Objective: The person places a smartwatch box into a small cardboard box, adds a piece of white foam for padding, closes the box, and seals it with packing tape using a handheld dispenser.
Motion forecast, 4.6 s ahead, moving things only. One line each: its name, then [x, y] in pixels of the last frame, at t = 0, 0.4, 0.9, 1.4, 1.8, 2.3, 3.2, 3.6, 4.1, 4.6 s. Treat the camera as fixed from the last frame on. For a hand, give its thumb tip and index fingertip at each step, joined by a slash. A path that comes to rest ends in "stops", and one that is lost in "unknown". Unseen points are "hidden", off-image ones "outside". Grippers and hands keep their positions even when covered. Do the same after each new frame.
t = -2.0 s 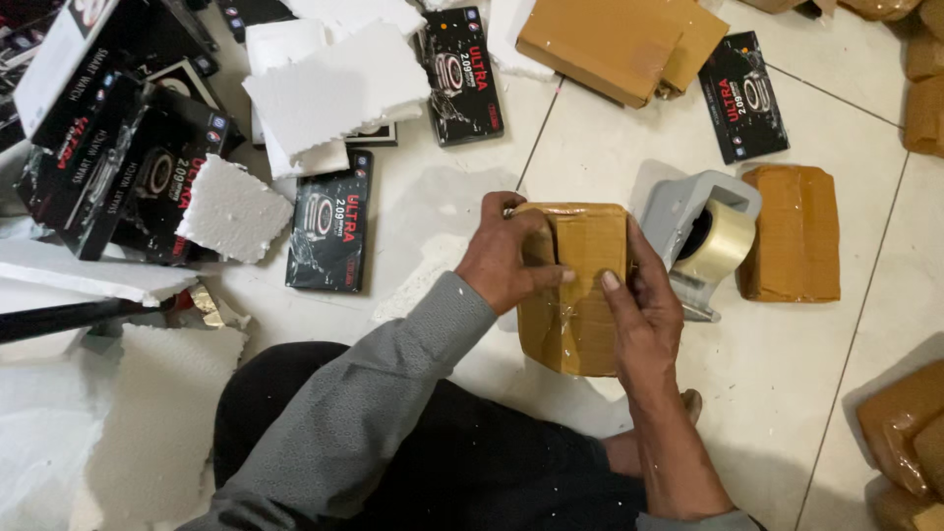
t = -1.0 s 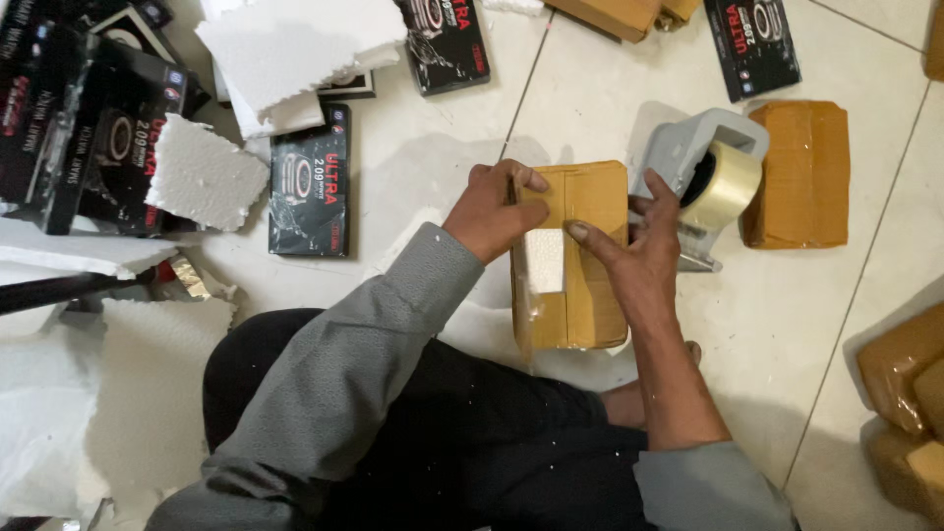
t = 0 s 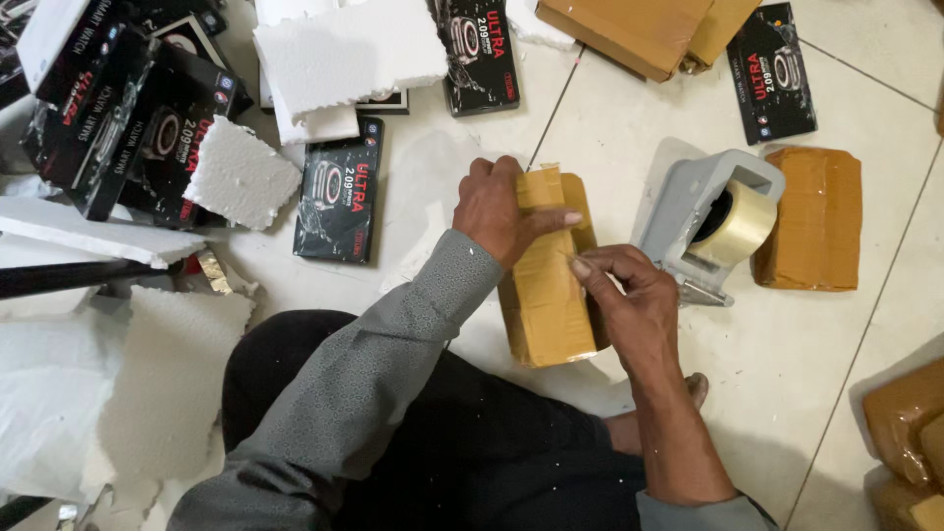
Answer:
small brown cardboard box: [549, 268] [545, 261] [534, 226] [501, 127] [500, 121] [459, 92] [481, 174] [552, 249] [555, 220] [557, 192]
black smartwatch box: hidden hidden hidden [633, 89] [633, 89] [633, 89] [709, 133] [905, 256] [649, 252] [701, 231]
left hand: [579, 224]/[516, 188] [561, 208]/[513, 181] [519, 161]/[477, 131] [434, 70]/[400, 93] [421, 61]/[411, 96] [328, 33]/[341, 53] [393, 86]/[398, 114] [566, 180]/[553, 134] [579, 201]/[578, 199] [575, 210]/[577, 204]
right hand: [575, 267]/[573, 264] [573, 267]/[576, 257] [568, 321]/[566, 305] [591, 310]/[603, 286] [788, 346]/[787, 343] [764, 374]/[782, 376] [701, 194]/[723, 170] [753, 287]/[788, 281] [631, 279]/[639, 244] [689, 257]/[671, 243]

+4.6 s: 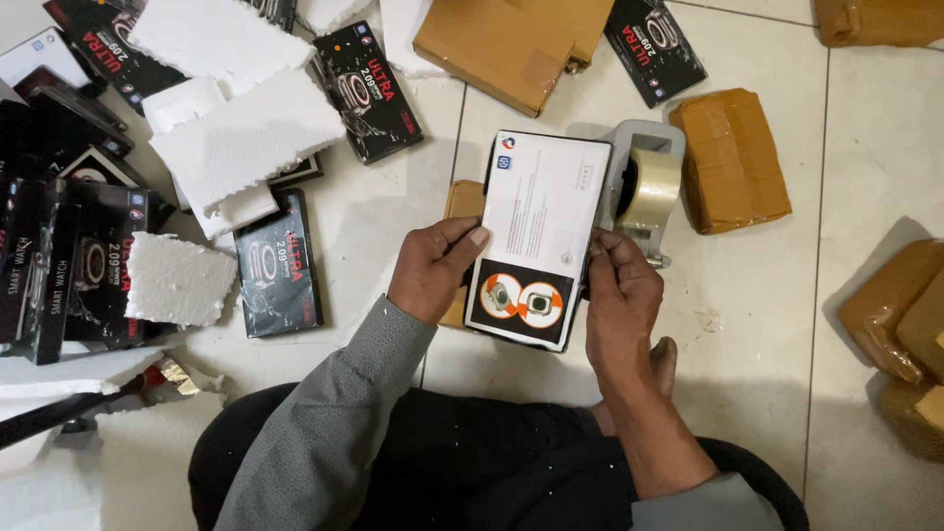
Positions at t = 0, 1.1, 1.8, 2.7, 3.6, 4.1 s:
small brown cardboard box: [462, 221] [462, 221] [462, 221] [494, 254] [462, 254] [465, 269]
black smartwatch box: [537, 240] [506, 253] [620, 230] [594, 291] [549, 262] [547, 276]
left hand: [481, 233]/[487, 225] [467, 217]/[456, 170] [400, 183]/[416, 174] [509, 332]/[490, 246] [468, 265]/[402, 202] [421, 259]/[412, 256]
right hand: [597, 246]/[580, 237] [565, 254]/[551, 241] [556, 298]/[647, 193] [604, 303]/[631, 290] [499, 331]/[504, 291] [472, 317]/[529, 281]

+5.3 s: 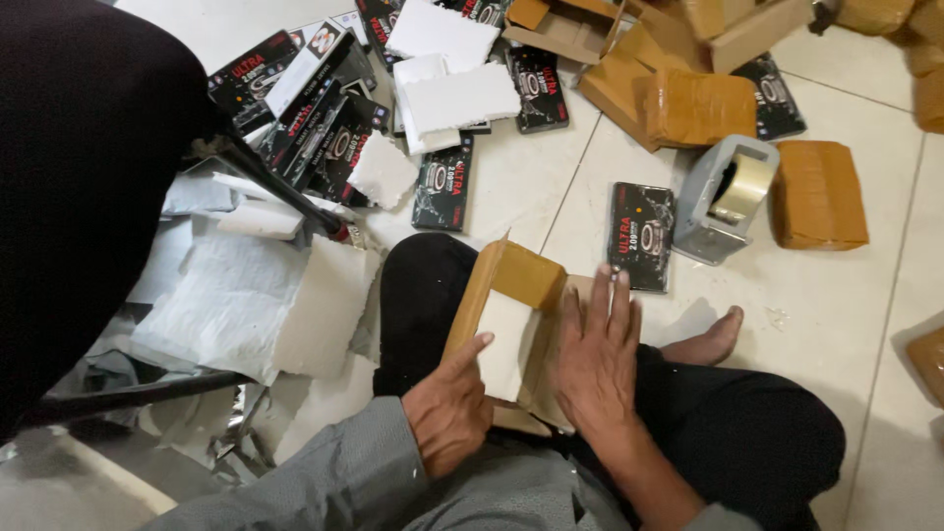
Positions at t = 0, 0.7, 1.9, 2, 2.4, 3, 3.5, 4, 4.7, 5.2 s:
small brown cardboard box: [519, 336] [495, 317] [467, 332] [464, 334] [472, 327] [488, 332] [615, 266] [551, 233] [548, 226] [548, 226]
white foam piece: [383, 170] [383, 170] [383, 170] [383, 170] [383, 170] [383, 170] [384, 160] [394, 169] [520, 319] [567, 316]
left hand: [470, 417]/[457, 401] [462, 374]/[473, 325] [468, 316]/[481, 283] [468, 315]/[484, 279] [467, 342]/[478, 309] [479, 379]/[472, 317] [385, 164]/[368, 160] [405, 189]/[339, 184] [496, 320]/[506, 304] [571, 310]/[556, 292]
right hand: [567, 340]/[578, 285] [559, 259]/[566, 258] [539, 281]/[555, 288] [532, 282]/[547, 289] [544, 275]/[549, 284] [509, 352]/[529, 301] [656, 267]/[682, 239] [587, 228]/[588, 198] [553, 332]/[555, 291] [593, 315]/[592, 297]

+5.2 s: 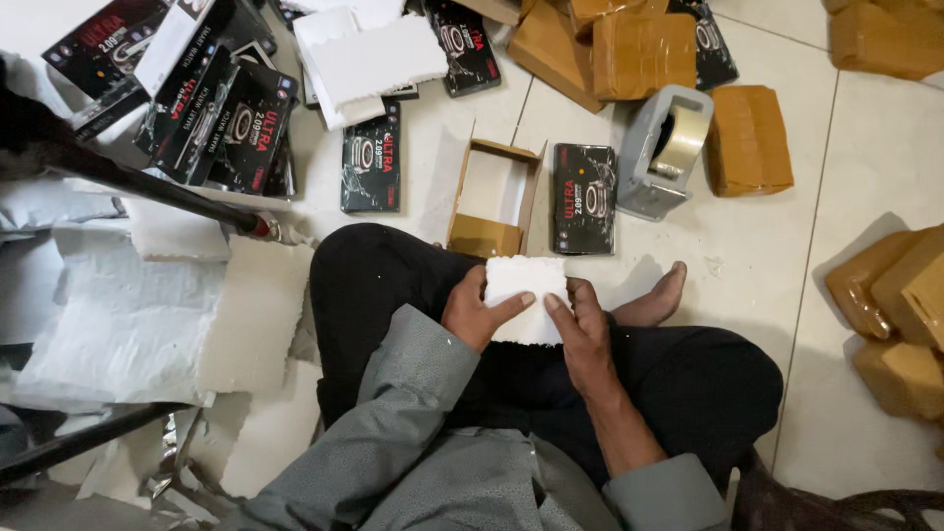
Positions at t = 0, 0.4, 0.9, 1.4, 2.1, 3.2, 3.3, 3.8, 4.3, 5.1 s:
small brown cardboard box: [494, 202] [494, 202] [494, 202] [494, 202] [490, 205] [496, 208] [494, 210] [492, 208] [511, 215] [514, 197]
white foam piece: [525, 299] [528, 299] [535, 301] [571, 290] [536, 167] [476, 180] [477, 177] [475, 165] [517, 161] [517, 161]
white foam fragment: hidden hidden hidden [507, 288] [500, 269] hidden hidden hidden [501, 274] [498, 200]
left hand: [529, 295]/[510, 275] [532, 294]/[517, 276] [537, 293]/[515, 290] [519, 276]/[513, 267] [500, 295]/[500, 252] [508, 284]/[495, 254] [507, 285]/[500, 260] [503, 287]/[519, 251] [515, 248]/[496, 261] [491, 248]/[494, 242]
right hand: [551, 297]/[548, 277] [537, 306]/[542, 288] [539, 303]/[545, 295] [564, 287]/[578, 285] [545, 174]/[579, 158] [494, 211]/[504, 180] [499, 201]/[506, 173] [495, 192]/[506, 173] [517, 272]/[514, 255] [509, 218]/[524, 207]

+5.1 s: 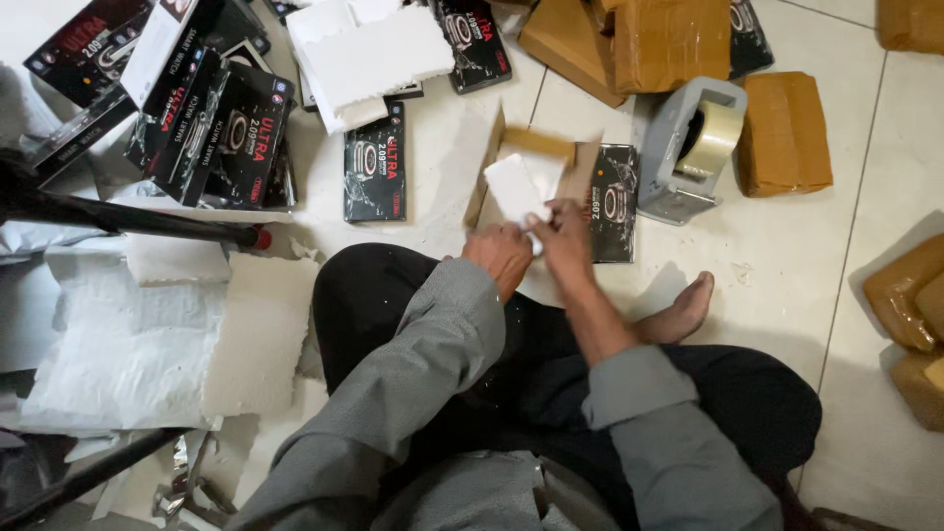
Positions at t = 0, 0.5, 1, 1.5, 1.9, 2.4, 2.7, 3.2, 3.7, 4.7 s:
small brown cardboard box: [531, 189] [529, 183] [534, 184] [529, 191] [528, 194] [513, 207] [519, 211] [522, 210] [520, 208] [497, 180]
black smartwatch box: [611, 202] [611, 202] [611, 202] [611, 202] [606, 185] [600, 195] [595, 200] [600, 196] [600, 163] [556, 175]
white foam fragment: [516, 198] [520, 211] [517, 222] [530, 236] [530, 236] hidden hidden hidden hidden hidden
left hand: [508, 249]/[511, 241] [492, 256]/[500, 247] [500, 247]/[504, 241] [507, 234]/[499, 229] [500, 258]/[501, 250] [525, 281]/[531, 275] [510, 207]/[515, 198] [513, 164]/[508, 148] [493, 152]/[490, 136] [519, 251]/[500, 252]
right hand: [528, 216]/[543, 203] [545, 216]/[551, 203] [541, 223]/[529, 206] [619, 180]/[619, 172] [571, 225]/[644, 202] [564, 227]/[638, 197] [568, 239]/[628, 225] [559, 235]/[642, 188] [561, 201]/[583, 152] [503, 228]/[597, 160]

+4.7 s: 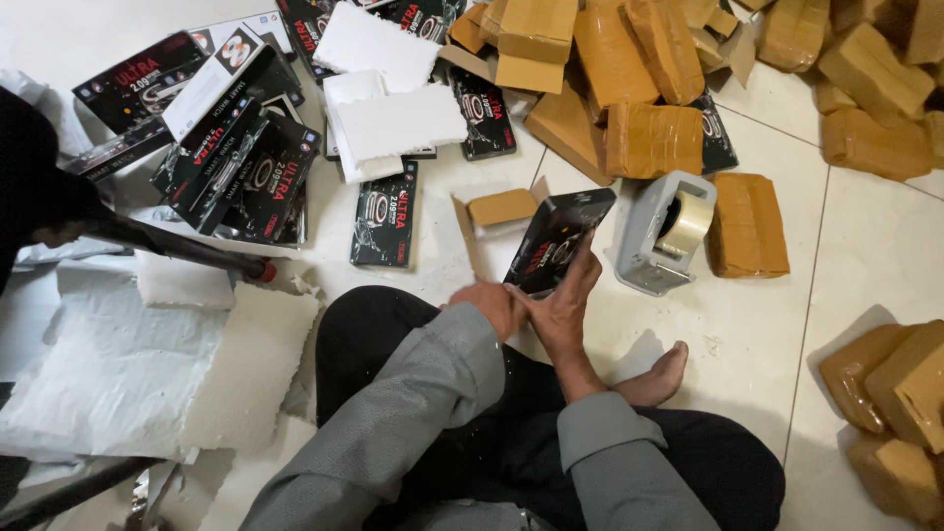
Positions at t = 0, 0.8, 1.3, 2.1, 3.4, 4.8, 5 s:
small brown cardboard box: [501, 243] [513, 265] [512, 259] [526, 266] [525, 261] [557, 250] [555, 254]
black smartwatch box: [558, 243] [535, 258] [529, 259] [520, 276] [524, 272] [553, 259] [552, 261]
left hand: [518, 309]/[499, 308] [482, 200]/[483, 201] [487, 185]/[473, 179] [507, 208]/[475, 217] [513, 225]/[476, 183] [516, 255]/[509, 251] [517, 255]/[510, 252]
right hand: [507, 286]/[595, 233] [516, 311]/[558, 256] [508, 317]/[545, 267] [534, 327]/[540, 265] [568, 282]/[552, 233] [573, 287]/[579, 217] [569, 301]/[575, 217]

